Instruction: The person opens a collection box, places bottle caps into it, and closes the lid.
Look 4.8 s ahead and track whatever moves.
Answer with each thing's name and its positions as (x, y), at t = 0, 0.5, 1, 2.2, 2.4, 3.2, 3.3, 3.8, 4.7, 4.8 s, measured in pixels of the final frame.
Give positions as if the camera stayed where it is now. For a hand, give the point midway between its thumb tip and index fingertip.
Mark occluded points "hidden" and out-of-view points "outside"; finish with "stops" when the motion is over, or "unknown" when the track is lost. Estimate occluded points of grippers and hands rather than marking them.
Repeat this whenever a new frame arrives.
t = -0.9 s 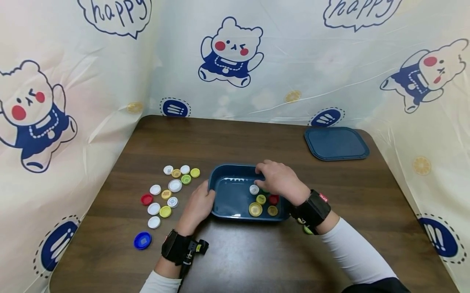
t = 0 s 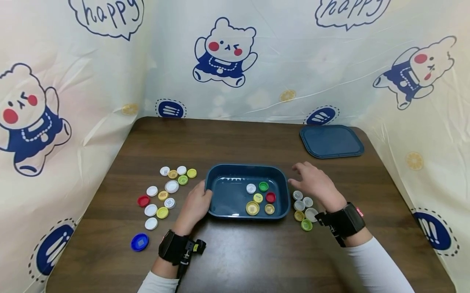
small white bottle cap: (297, 195) (297, 195) (298, 191) hidden hidden (240, 186) stops
right hand: (284, 177) (287, 193) (288, 193) (233, 182) (230, 182) (249, 180) (254, 180) (285, 185) (300, 201) (300, 201)

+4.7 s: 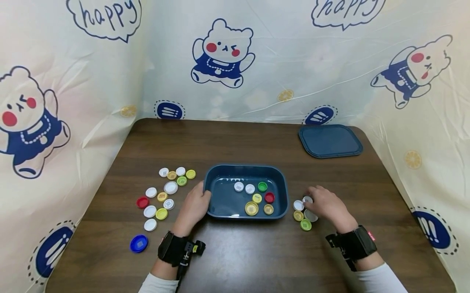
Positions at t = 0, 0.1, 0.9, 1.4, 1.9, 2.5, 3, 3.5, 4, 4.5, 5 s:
small white bottle cap: (307, 200) (308, 200) (308, 200) (307, 200) (307, 197) (291, 186) (275, 183) (268, 180) stops
right hand: (299, 201) (299, 201) (298, 201) (298, 202) (298, 200) (282, 188) (266, 185) (272, 182) (287, 182) (289, 199) (288, 205)

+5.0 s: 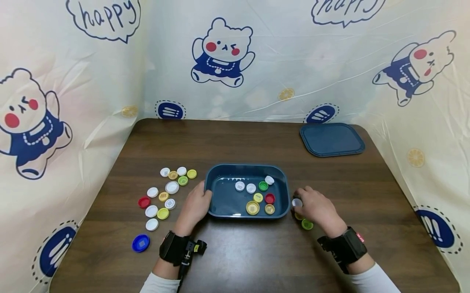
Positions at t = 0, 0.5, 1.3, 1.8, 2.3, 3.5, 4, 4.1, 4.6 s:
small white bottle cap: (297, 203) (297, 202) (295, 188) (284, 185) (273, 188) stops
right hand: (288, 204) (288, 205) (286, 190) (274, 186) (269, 185) (288, 194) (287, 212) stops

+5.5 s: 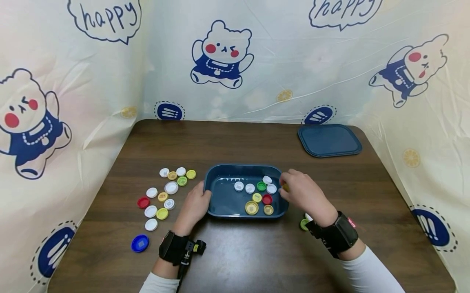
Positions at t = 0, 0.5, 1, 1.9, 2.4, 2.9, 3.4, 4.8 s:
gold bottle cap: (286, 187) (274, 196) stops
large white bottle cap: (308, 216) (308, 216) (308, 216) (308, 216) (312, 213) (311, 212) (306, 199) (275, 204)
right hand: (275, 189) (265, 188) (269, 187) (298, 202) (301, 212) (301, 213) (297, 199) (271, 191)

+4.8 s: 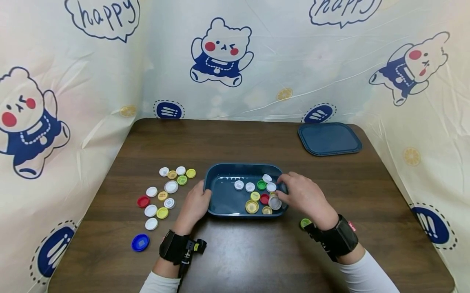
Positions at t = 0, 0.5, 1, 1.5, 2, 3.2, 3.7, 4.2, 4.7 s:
light green bottle cap: (305, 223) (305, 223) (306, 221) (306, 223) (304, 212) (268, 182) (264, 192) stops
left hand: (201, 186) (201, 185) (201, 185) (201, 186) (200, 186) (201, 187) (200, 186) (200, 184) (197, 177)
right hand: (271, 190) (290, 199) (294, 218) (294, 223) (295, 216) (257, 184) (265, 175) (274, 182) (276, 184)

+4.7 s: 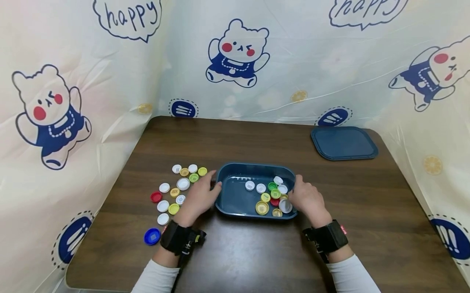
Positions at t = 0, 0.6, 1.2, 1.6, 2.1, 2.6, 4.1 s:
small white bottle cap: (177, 168) (177, 168) (179, 168) (176, 166) (204, 163) (234, 175) (238, 181)
left hand: (209, 176) (174, 164) (173, 168) (171, 169) (200, 167) (231, 178) (186, 165)

